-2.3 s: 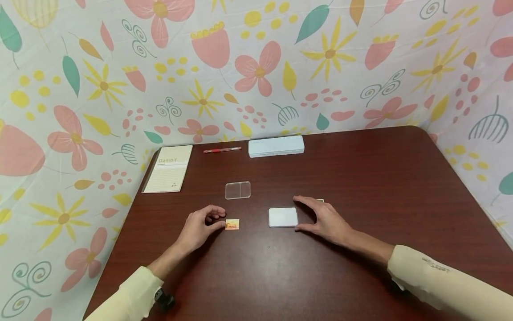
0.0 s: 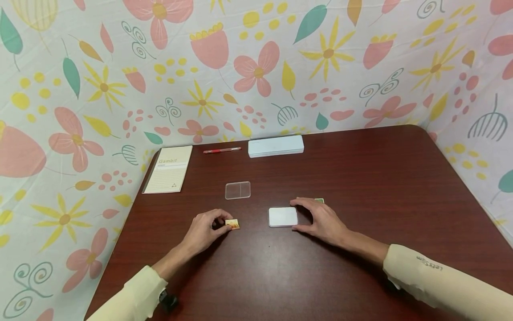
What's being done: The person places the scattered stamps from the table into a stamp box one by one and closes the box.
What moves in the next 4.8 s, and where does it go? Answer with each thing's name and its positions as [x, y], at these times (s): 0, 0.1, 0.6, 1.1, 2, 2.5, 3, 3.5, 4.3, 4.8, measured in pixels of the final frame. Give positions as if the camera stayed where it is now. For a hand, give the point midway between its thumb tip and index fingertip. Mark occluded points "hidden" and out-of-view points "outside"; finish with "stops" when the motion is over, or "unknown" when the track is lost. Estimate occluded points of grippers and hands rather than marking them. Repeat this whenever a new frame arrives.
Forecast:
orange and yellow stamp: [232, 224] [233, 224] [234, 218] [237, 202] [272, 210] [279, 216] stops
left hand: [240, 225] [240, 225] [241, 218] [244, 200] [278, 208] [285, 212] stops

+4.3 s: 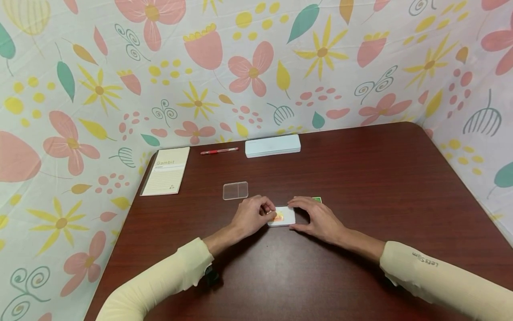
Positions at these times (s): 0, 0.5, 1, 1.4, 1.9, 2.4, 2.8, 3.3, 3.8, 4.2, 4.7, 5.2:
left hand: [283, 213] [283, 213] [282, 213] [282, 213] [282, 213] [282, 213] [281, 212] [281, 209] [283, 200] [283, 206] [283, 212] [283, 215]

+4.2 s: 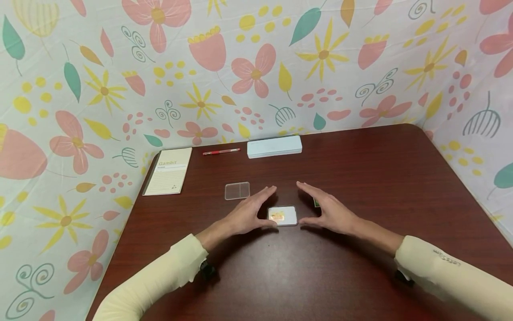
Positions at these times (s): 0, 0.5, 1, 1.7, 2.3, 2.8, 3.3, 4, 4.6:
left hand: [285, 206] [285, 212] [284, 214] stops
right hand: [307, 203] [318, 201] [328, 200] stops

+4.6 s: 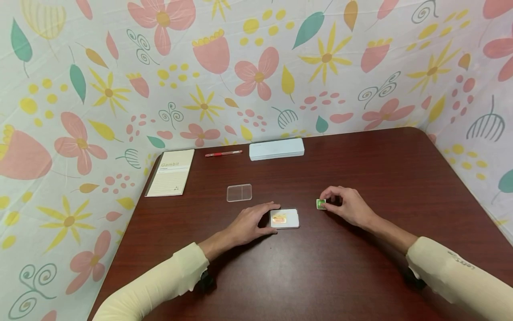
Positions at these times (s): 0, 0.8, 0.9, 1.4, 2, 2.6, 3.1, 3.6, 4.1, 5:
green stamp: [321, 204] [316, 204] [315, 205] [309, 206] [302, 210] [296, 216] stops
right hand: [330, 204] [325, 204] [324, 204] [319, 205] [312, 210] [305, 215] stops

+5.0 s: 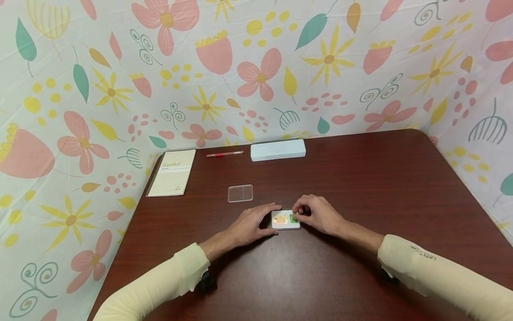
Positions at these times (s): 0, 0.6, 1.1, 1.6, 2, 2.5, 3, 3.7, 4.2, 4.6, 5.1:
left hand: [288, 219] [288, 219] [278, 210] [260, 197] [247, 192] [239, 190] [238, 192] unknown
right hand: [302, 216] [301, 208] [293, 195] [277, 194] [268, 192] [259, 191] stops

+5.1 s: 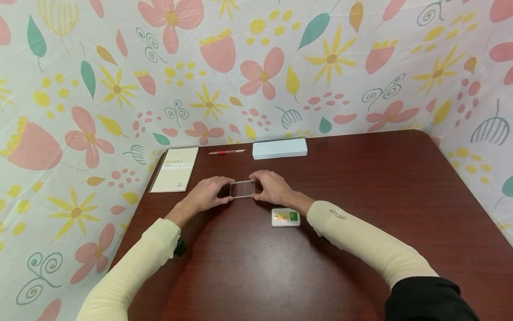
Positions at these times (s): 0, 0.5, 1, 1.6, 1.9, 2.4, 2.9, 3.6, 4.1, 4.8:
clear plastic box lid: [243, 189] [251, 187] [264, 191] [277, 200] [282, 205] [285, 211] [286, 215] stops
left hand: [242, 190] [249, 188] [263, 192] [276, 201] [280, 206] [283, 212] [285, 215] stops
right hand: [260, 187] [267, 186] [279, 191] [294, 201] [299, 206] [302, 212] [304, 215] stops

